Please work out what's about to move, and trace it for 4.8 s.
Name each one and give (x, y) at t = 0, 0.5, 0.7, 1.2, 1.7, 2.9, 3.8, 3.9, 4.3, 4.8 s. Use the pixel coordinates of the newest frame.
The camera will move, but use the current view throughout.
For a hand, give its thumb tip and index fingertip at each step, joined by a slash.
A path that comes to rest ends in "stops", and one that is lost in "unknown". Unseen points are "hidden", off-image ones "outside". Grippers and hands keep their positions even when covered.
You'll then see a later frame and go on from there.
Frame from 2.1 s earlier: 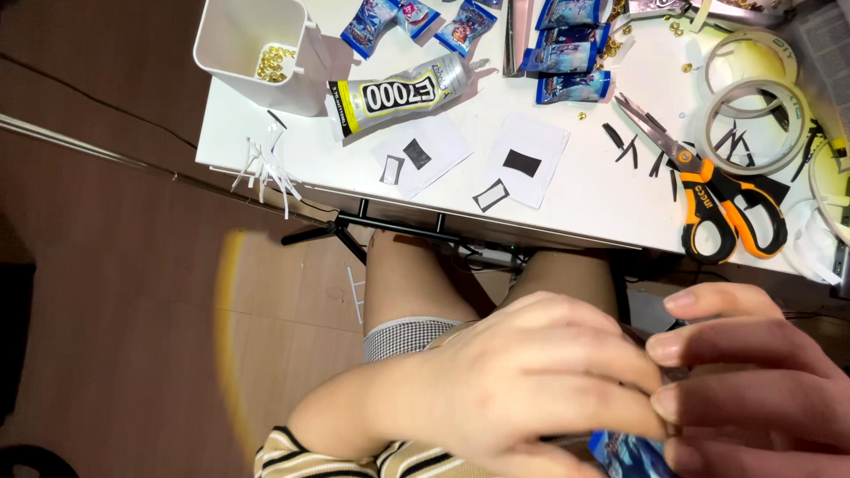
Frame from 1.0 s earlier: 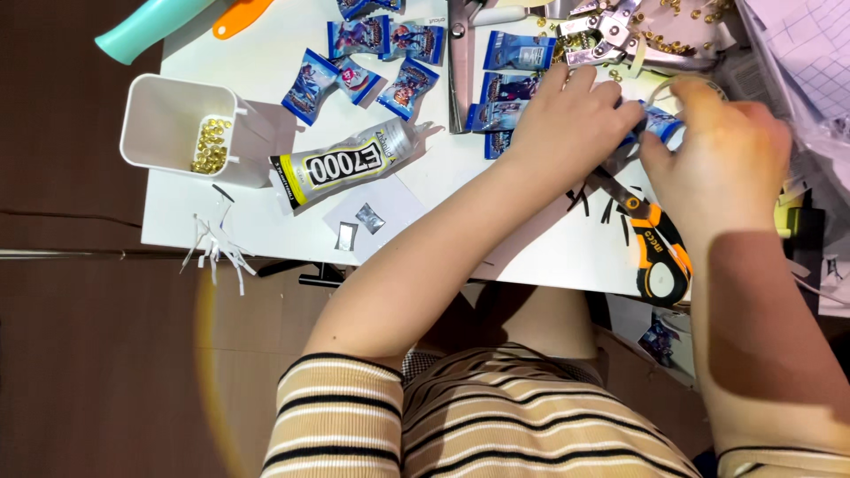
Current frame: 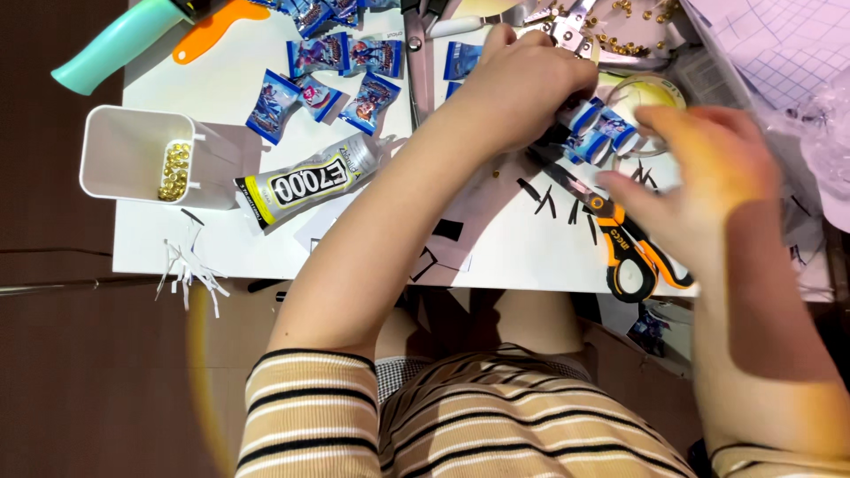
blue printed mini packet: (586, 142) (621, 167) (644, 215) (640, 340) outside outside outside outside outside (386, 421)
blue printed mini packet: (582, 114) (568, 83) (596, 109) (581, 114) stops
left hand: (529, 96)/(566, 106) (537, 92)/(573, 77) (569, 105)/(592, 102) (591, 328)/(629, 256) outside (424, 464)/(449, 399) (403, 468)/(405, 451) (406, 464)/(405, 453) outside/(428, 462) (410, 381)/(411, 373)
right hand: (607, 177)/(642, 118) (604, 176)/(652, 117) (647, 237)/(703, 159) (598, 373)/(703, 315) unknown

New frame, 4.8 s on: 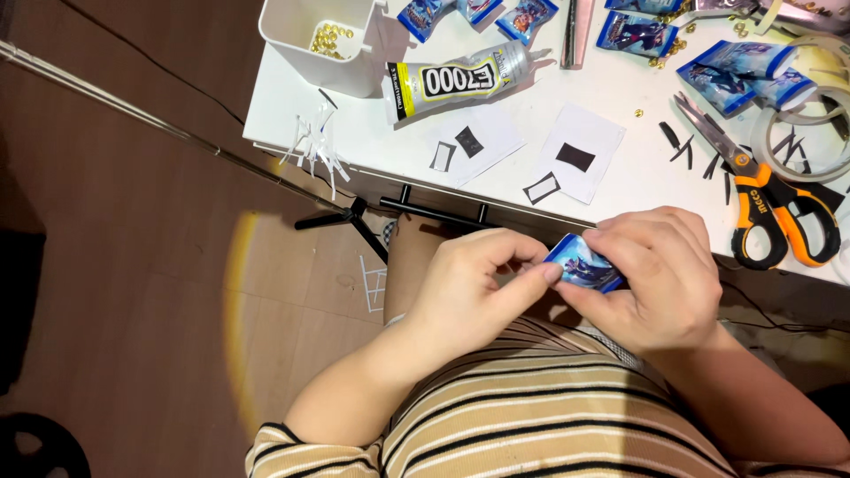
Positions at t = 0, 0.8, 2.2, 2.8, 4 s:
blue printed mini packet: (586, 264) (562, 300) (575, 257) (573, 248) (581, 213)
left hand: (555, 272)/(549, 269) (558, 282)/(545, 283) (551, 234)/(552, 231) (551, 227)/(552, 231) (544, 231)/(540, 232)
right hand: (557, 279)/(591, 238) (582, 280)/(582, 285) (551, 265)/(567, 237) (556, 264)/(570, 227) (588, 244)/(608, 192)

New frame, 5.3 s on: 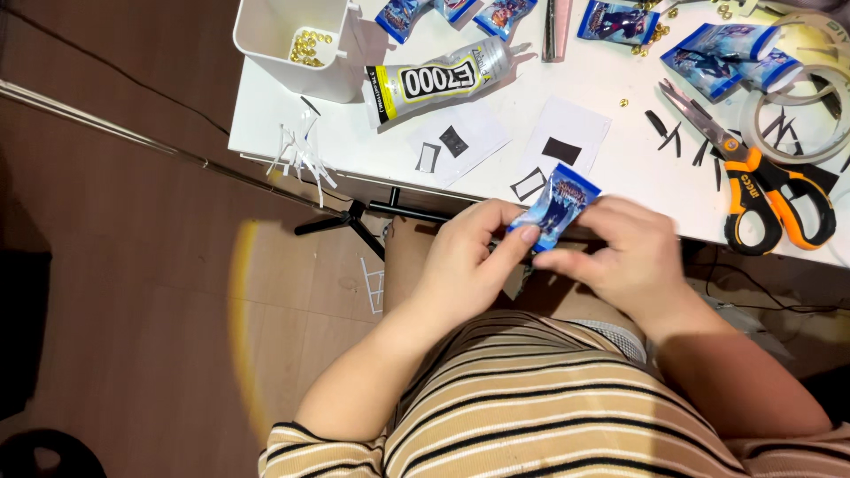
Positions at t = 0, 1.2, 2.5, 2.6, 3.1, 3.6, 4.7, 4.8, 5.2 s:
blue printed mini packet: (556, 207) (559, 262) (557, 256) (560, 258) (556, 278) (568, 240) (566, 264) (574, 272) (572, 272)
left hand: (530, 229)/(524, 236) (541, 243)/(531, 252) (556, 260)/(543, 254) (553, 262)/(533, 266) (540, 278)/(521, 286) (530, 237)/(535, 242) (564, 272)/(562, 253) (568, 271)/(562, 270) (558, 276)/(545, 284)
right hand: (539, 260)/(558, 229) (548, 268)/(556, 239) (568, 252)/(567, 249) (564, 257)/(571, 254) (565, 266)/(562, 265) (538, 268)/(567, 211) (576, 266)/(577, 263) (580, 272)/(580, 266) (586, 271)/(593, 266)

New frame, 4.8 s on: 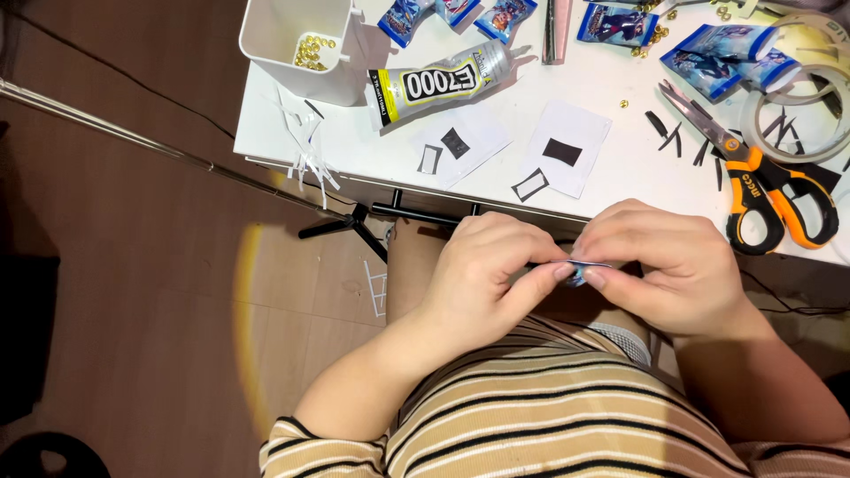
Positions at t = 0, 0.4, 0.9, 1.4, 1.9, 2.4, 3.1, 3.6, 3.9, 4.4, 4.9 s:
blue printed mini packet: (575, 270) (573, 270) (570, 226) (567, 257) (589, 192) (580, 202) (583, 210) (549, 237) (555, 257) (563, 254) (562, 229)
left hand: (568, 268)/(563, 268) (559, 274)/(546, 282) (536, 234)/(536, 233) (542, 236)/(533, 245) (538, 217)/(538, 219) (541, 238)/(536, 242) (541, 241)/(538, 233) (527, 251)/(511, 259) (538, 264)/(513, 270) (551, 267)/(518, 272) (535, 251)/(522, 253)
right hand: (581, 269)/(580, 264) (587, 268)/(593, 264) (542, 257)/(579, 201) (546, 270)/(561, 236) (577, 237)/(582, 197) (571, 235)/(578, 234) (580, 247)/(582, 249) (546, 275)/(583, 198) (544, 273)/(553, 233) (551, 270)/(561, 234) (598, 242)/(598, 195)

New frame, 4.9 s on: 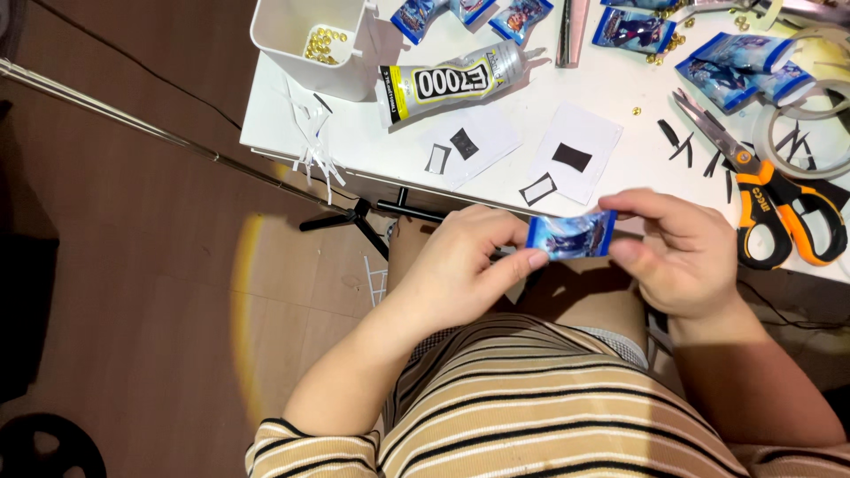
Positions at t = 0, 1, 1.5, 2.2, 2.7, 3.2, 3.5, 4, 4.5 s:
blue printed mini packet: (571, 235) (580, 206) (604, 196) (603, 175) (579, 36) outside stops
blue printed mini packet: (634, 32) (634, 32) (634, 32) (634, 32) (634, 32) (634, 32) (634, 32) (651, 129) (630, 277)
left hand: (544, 256)/(529, 257) (573, 199)/(573, 198) (598, 187)/(590, 190) (591, 170)/(589, 168) (499, 106)/(503, 67) (418, 151)/(422, 132) (440, 156)/(447, 137) (619, 178)/(623, 97) (618, 293)/(647, 258)
right hand: (606, 249)/(608, 202) (608, 207)/(604, 209) (614, 189)/(602, 204) (613, 181)/(618, 173) (621, 28)/(622, 18) outside (642, 66)/(678, 26) (659, 139)/(674, 105) (654, 303)/(647, 234)

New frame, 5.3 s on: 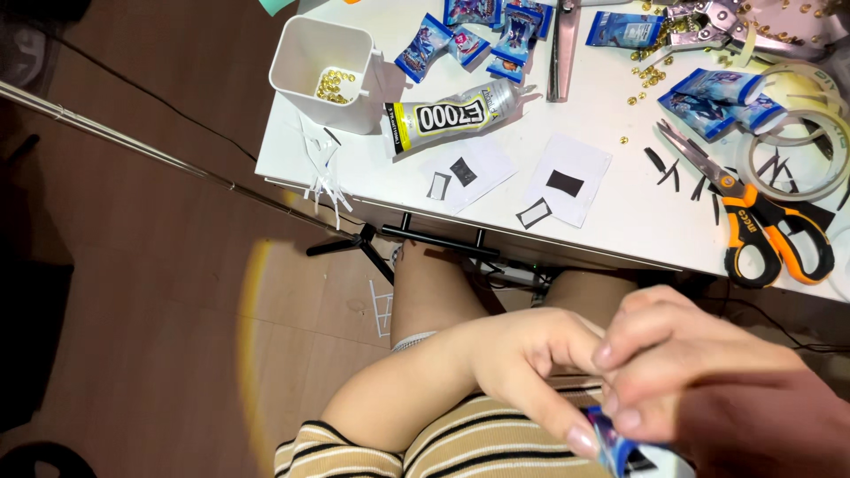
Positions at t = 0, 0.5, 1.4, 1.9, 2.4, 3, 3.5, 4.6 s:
blue printed mini packet: (631, 449) (627, 360) (625, 323) (613, 329) (574, 266) (571, 285) (597, 241) (557, 266)
left hand: (585, 445)/(620, 422) (582, 368)/(611, 294) (601, 323)/(591, 313) (579, 312)/(586, 307) (545, 266)/(550, 254) (550, 274)/(542, 270) (560, 254)/(555, 241) (538, 264)/(523, 269)
right hand: (662, 477)/(618, 432) (635, 384)/(621, 347) (616, 331)/(617, 315) (620, 366)/(588, 262) (555, 285)/(578, 245) (566, 297)/(571, 266) (568, 259)/(573, 237) (552, 284)/(562, 235)

